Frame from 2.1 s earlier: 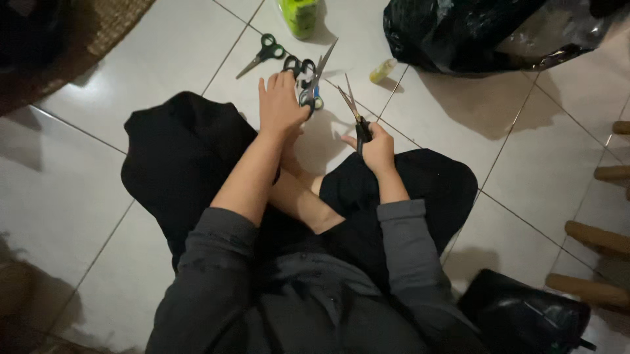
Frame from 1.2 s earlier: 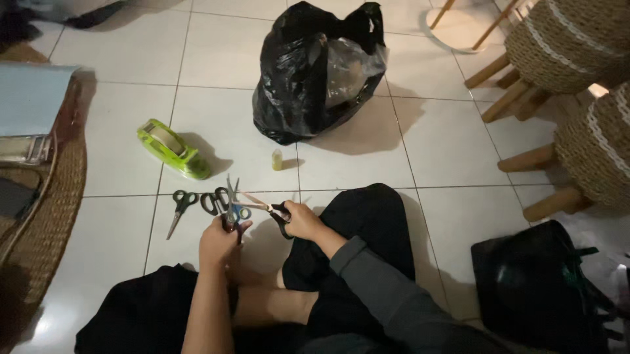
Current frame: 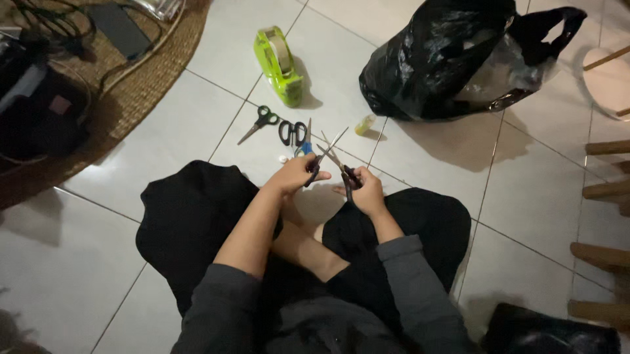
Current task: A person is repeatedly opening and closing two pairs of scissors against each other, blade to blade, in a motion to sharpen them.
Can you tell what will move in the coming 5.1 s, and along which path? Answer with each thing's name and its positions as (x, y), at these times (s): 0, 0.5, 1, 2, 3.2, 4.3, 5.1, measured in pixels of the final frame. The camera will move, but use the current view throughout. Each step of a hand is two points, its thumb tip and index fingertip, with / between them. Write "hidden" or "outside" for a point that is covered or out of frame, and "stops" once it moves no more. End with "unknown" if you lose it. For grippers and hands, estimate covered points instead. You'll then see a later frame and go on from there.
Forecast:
black-handled scissors: (321, 157) (324, 157) (325, 156) (310, 161) (319, 160) (312, 150) (303, 158)
left hand: (331, 177)/(315, 173) (332, 177)/(316, 172) (328, 176)/(311, 171) (315, 181)/(301, 184) (327, 179)/(305, 180) (306, 167)/(300, 165) (293, 178)/(294, 169)
right hand: (339, 187)/(349, 175) (336, 184)/(355, 172) (339, 186)/(357, 172) (340, 195)/(349, 188) (336, 183)/(357, 174) (337, 174)/(357, 170) (334, 182)/(354, 174)

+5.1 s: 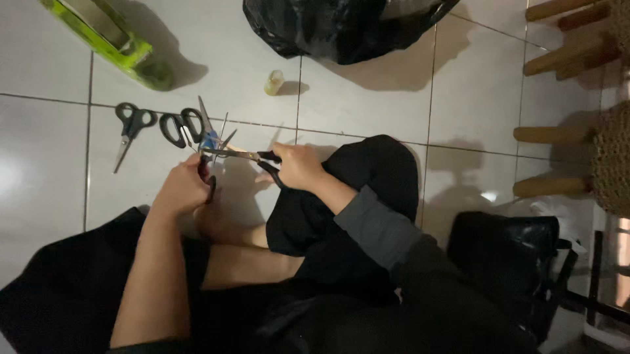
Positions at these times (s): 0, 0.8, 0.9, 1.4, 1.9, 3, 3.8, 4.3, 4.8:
black-handled scissors: (213, 157) (216, 161) (224, 178) (215, 160) (209, 165) (218, 158) (232, 165) (215, 164) (203, 133)
large scissors with black and green handles: (255, 156) (253, 162) (263, 146) (249, 158) (254, 166) (262, 172) (267, 150) (274, 130) (246, 156)
left hand: (210, 187)/(207, 175) (221, 184)/(217, 172) (224, 191)/(224, 181) (220, 185)/(211, 171) (209, 184)/(208, 175) (228, 184)/(221, 175) (232, 185)/(225, 179) (220, 185)/(205, 168) (195, 160)/(166, 139)
right hand: (258, 182)/(279, 163) (251, 186)/(269, 173) (260, 175)/(272, 169) (246, 188)/(269, 169) (262, 184)/(266, 177) (254, 190)/(273, 183) (259, 184)/(283, 176) (265, 152)/(286, 157) (240, 176)/(256, 182)

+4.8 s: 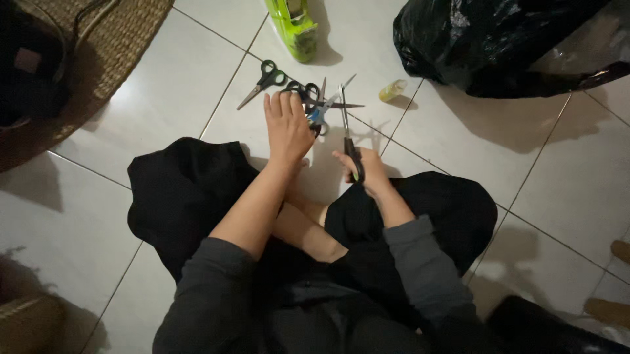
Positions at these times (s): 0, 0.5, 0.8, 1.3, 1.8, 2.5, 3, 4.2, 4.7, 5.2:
black-handled scissors: (323, 105) (322, 112) (321, 115) (322, 116) (321, 114) (321, 113) (322, 117) (318, 104) (326, 139) (328, 141)
large scissors with black and green handles: (348, 139) (350, 148) (341, 158) (350, 152) (338, 156) (348, 149) (352, 155) (381, 135) (367, 155) (366, 159)
left hand: (304, 125)/(295, 97) (309, 107)/(311, 103) (307, 111)/(309, 110) (309, 112)/(310, 108) (305, 110)/(310, 107) (302, 110)/(309, 104) (307, 113)/(312, 109) (315, 136)/(308, 100) (338, 160)/(318, 154) (339, 162)/(315, 159)
right hand: (335, 153)/(344, 165) (341, 154)/(340, 176) (342, 158)/(337, 183) (347, 156)/(344, 180) (337, 158)/(335, 182) (340, 159)/(340, 178) (346, 154)/(349, 183) (365, 156)/(374, 162) (351, 172)/(367, 174) (354, 178)/(374, 186)

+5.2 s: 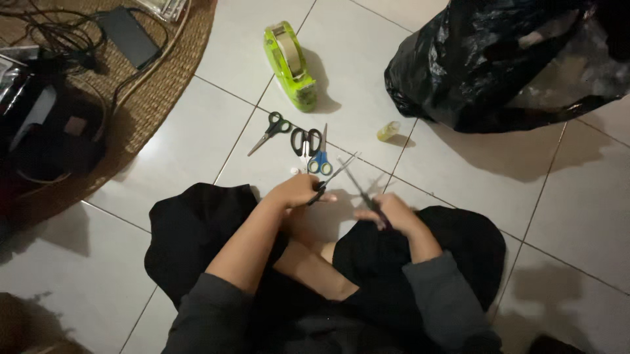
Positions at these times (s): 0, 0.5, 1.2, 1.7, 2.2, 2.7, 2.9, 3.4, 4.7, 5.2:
black-handled scissors: (328, 181) (323, 181) (326, 179) (331, 185) (315, 144) (312, 145) (323, 151) (330, 155) (327, 152) (327, 151)
large scissors with black and green handles: (364, 196) (361, 199) (357, 196) (375, 171) (343, 186) (346, 185) (348, 179) (358, 185) (348, 188) (352, 184)
left hand: (338, 200)/(316, 198) (336, 197)/(317, 198) (337, 199)/(317, 196) (330, 199)/(317, 190) (296, 147)/(294, 137) (288, 144)/(296, 141) (311, 148)/(311, 146) (319, 154)/(320, 149) (315, 153)/(317, 148) (306, 151)/(312, 151)
right hand: (353, 214)/(374, 221) (350, 219)/(369, 222) (345, 214)/(366, 220) (361, 178)/(375, 193) (335, 196)/(335, 210) (346, 190)/(342, 211) (343, 188)/(339, 211) (357, 191)/(353, 216) (351, 195)/(350, 222) (351, 192)/(351, 210)

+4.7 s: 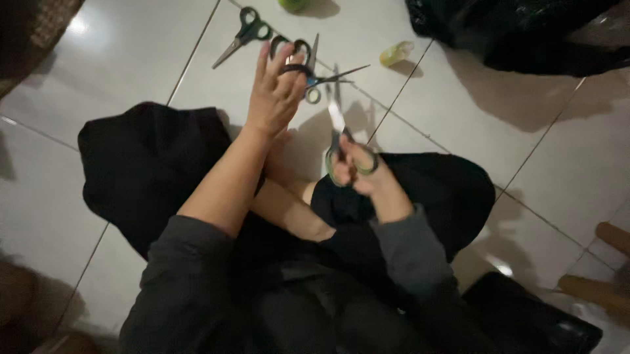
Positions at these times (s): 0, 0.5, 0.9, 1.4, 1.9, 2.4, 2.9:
black-handled scissors: (318, 80) (318, 78) (319, 89) (317, 114) (315, 114) stops
large scissors with black and green handles: (341, 129) (344, 123) (372, 118) (365, 136) (363, 131) (365, 135) (357, 134)
left hand: (303, 79)/(305, 73) (291, 75)/(299, 77) (320, 117)/(314, 89) (320, 137)/(305, 123) (329, 135)/(306, 130) (327, 134)/(307, 130) (324, 132)/(300, 129)
right hand: (343, 138)/(337, 169) (342, 133)/(339, 153) (355, 140)/(366, 141) (343, 156)/(363, 158) (345, 157)/(367, 161) (348, 157)/(370, 165) (342, 158)/(365, 166)

